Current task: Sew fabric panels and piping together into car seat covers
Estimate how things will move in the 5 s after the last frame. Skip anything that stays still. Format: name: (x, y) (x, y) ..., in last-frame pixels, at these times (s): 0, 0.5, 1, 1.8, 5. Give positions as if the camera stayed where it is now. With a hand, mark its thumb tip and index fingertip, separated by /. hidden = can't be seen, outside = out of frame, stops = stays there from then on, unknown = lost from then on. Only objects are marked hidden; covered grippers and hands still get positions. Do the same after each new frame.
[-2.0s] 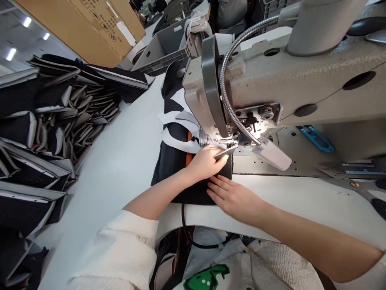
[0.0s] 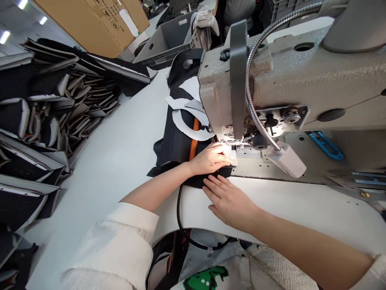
black and gray seat cover with orange stripe: (188, 137) (188, 123) (187, 119) (189, 116) (144, 157)
left hand: (229, 163)/(233, 162) (231, 151)/(231, 152) (230, 148)/(231, 150) (218, 125)/(215, 121) (48, 228)/(39, 245)
right hand: (208, 205)/(203, 188) (209, 190)/(206, 172) (211, 189)/(207, 170) (218, 194)/(207, 193) (197, 180)/(191, 180)

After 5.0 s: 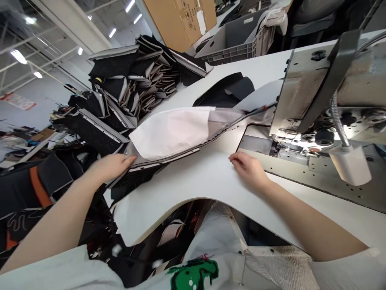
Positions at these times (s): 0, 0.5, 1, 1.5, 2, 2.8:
black and gray seat cover with orange stripe: (193, 133) (199, 124) (181, 155) (192, 157) (195, 158) (210, 150)
left hand: (136, 158)/(128, 166) (203, 142)/(202, 129) (202, 196)/(198, 199) (262, 152)/(265, 149) (267, 148)/(269, 144) (272, 145)/(273, 144)
right hand: (234, 163)/(229, 161) (247, 156)/(238, 140) (238, 166)/(227, 158) (256, 182)/(249, 172) (262, 180)/(256, 168) outside

